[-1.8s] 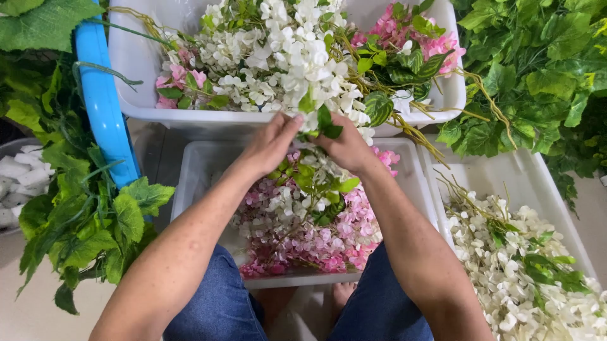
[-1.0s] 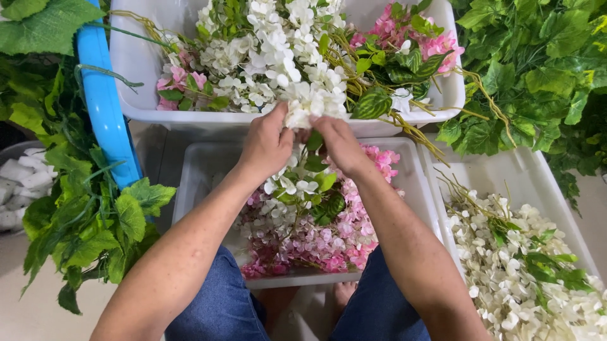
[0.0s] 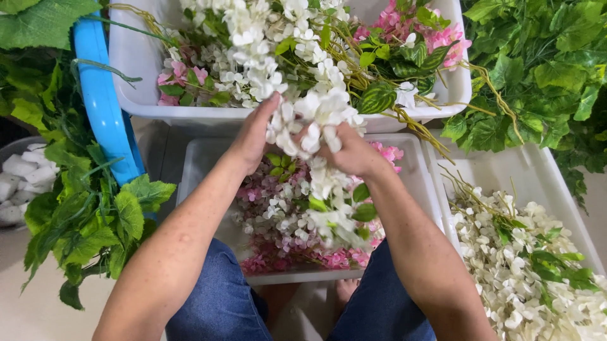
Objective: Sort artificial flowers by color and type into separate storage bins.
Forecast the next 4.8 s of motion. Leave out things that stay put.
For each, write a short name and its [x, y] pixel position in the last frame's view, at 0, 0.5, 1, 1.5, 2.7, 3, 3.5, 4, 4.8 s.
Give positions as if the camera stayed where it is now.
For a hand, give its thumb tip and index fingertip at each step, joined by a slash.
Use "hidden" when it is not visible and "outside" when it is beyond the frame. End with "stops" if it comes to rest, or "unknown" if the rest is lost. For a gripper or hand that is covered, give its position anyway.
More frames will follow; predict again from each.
white artificial flower spray with green leaves: [324, 152] [325, 157] [334, 162] [342, 158] [333, 158] [332, 159] [331, 160] [341, 158] [349, 156]
dense white artificial flower spray: [249, 40] [239, 48] [220, 58] [237, 46] [219, 67] [221, 72] [218, 66] [209, 62] [201, 55]
left hand: [279, 90]/[291, 97] [300, 133]/[304, 121] [320, 170]/[324, 176] [306, 121]/[310, 126] [311, 145]/[301, 160] [319, 157]/[310, 165] [262, 91]/[253, 95] [258, 86]/[244, 85] [219, 73]/[222, 68]
right hand: [310, 152]/[306, 148] [306, 141]/[302, 138] [308, 137]/[308, 128] [339, 95]/[353, 79] [296, 120]/[295, 128] [299, 131]/[302, 135] [297, 136]/[303, 127] [314, 117]/[310, 116] [316, 136]/[330, 132]

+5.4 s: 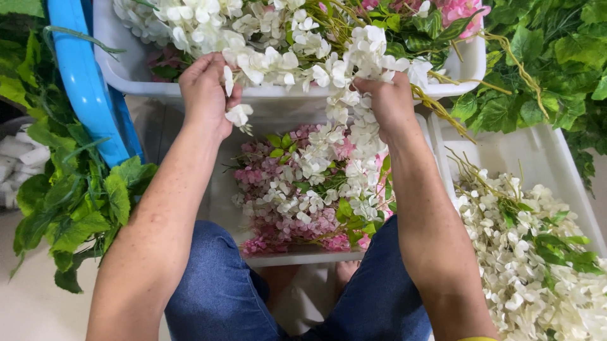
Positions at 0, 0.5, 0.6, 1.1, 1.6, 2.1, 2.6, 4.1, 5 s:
white artificial flower spray with green leaves: [358, 133] [360, 135] [362, 135] [333, 141] [344, 136] [361, 124] [347, 122] [294, 130] [309, 118]
dense white artificial flower spray: [201, 27] [203, 32] [205, 33] [219, 43] [216, 40] [195, 27] [183, 20] stops
left hand: [220, 58]/[227, 57] [263, 83]/[251, 63] [265, 78]/[252, 63] [286, 93]/[295, 102] [275, 76]/[282, 85] [222, 54]/[228, 57] [299, 107]/[266, 60] [241, 71]/[244, 60] [301, 126]/[312, 110]
right hand: [358, 79]/[383, 74] [368, 67]/[383, 66] [353, 79]/[367, 76] [308, 83]/[306, 87] [345, 66]/[329, 78] [375, 58]/[370, 54] [354, 67]/[343, 71] [322, 137]/[321, 128] [310, 96]/[302, 106]

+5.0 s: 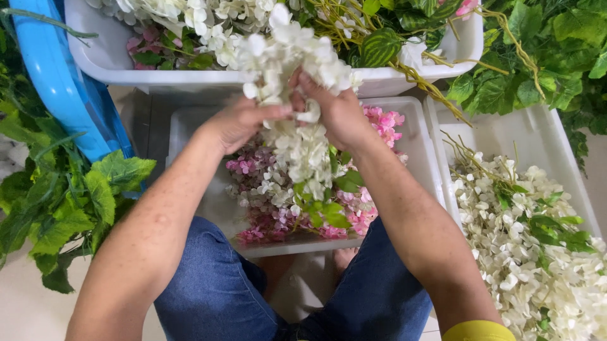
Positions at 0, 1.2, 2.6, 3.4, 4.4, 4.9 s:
white artificial flower spray with green leaves: [299, 104] [257, 74] [300, 41] [287, 66] [358, 69] [303, 60]
left hand: [291, 113]/[302, 96] [225, 38]/[253, 36] [264, 119]/[220, 102] [300, 99]/[297, 106] [337, 169]/[318, 120] [308, 91]/[316, 102]
right hand: [299, 80]/[292, 92] [284, 104]/[291, 74] [358, 45]/[353, 58] [304, 104]/[319, 65] [386, 38]/[389, 63] [375, 46]/outside

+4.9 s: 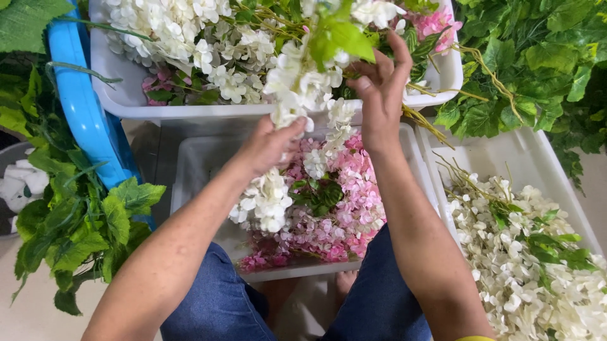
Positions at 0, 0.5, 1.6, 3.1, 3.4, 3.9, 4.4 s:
white artificial flower spray with green leaves: [299, 95] [324, 117] [314, 86] outside outside [557, 276] [540, 275]
left hand: [304, 122]/[312, 130] [306, 149]/[295, 177] [229, 96]/[201, 30] outside [594, 212]/outside [528, 290]/[563, 271] [506, 289]/[535, 273]
right hand: [360, 83]/[392, 37] [368, 61]/[344, 48] [372, 95]/[358, 52] outside outside [566, 321]/outside [510, 304]/[566, 306]

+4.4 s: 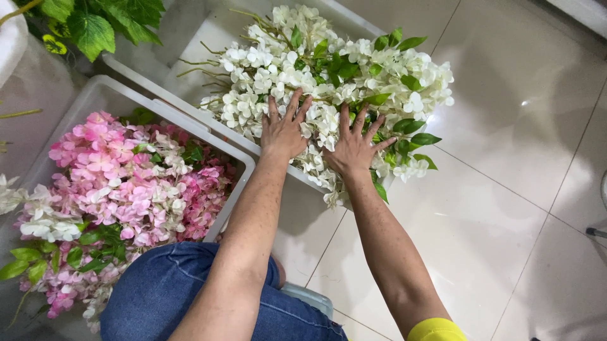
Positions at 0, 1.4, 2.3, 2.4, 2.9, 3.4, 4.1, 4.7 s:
white artificial flower spray with green leaves: [337, 81] [348, 75] stops
left hand: [305, 137]/[310, 100] outside outside outside outside outside outside outside
right hand: [314, 148]/[346, 105] outside outside outside outside outside outside outside

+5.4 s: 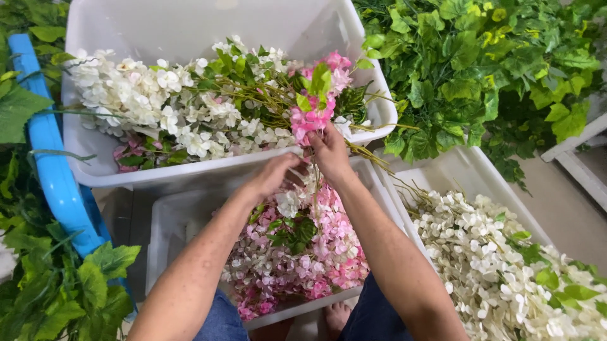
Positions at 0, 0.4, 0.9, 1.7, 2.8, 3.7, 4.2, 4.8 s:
pink artificial flower spray: [318, 99] [285, 105] [299, 106] [317, 119] [324, 120] [297, 128] [267, 139] [279, 140]
left hand: [300, 159]/[306, 163] [260, 116]/[273, 127] [291, 149]/[289, 146] [299, 164]/[297, 173] [274, 164]/[264, 178] [286, 190]/[278, 182] [285, 183]/[292, 156] [266, 146]/[252, 146]
right hand: [311, 133]/[308, 129] [283, 169]/[275, 169] [296, 146]/[292, 144] [321, 121]/[326, 112] [343, 109]/[366, 83] [297, 135]/[314, 102] [287, 167]/[268, 127] [279, 171]/[299, 103]

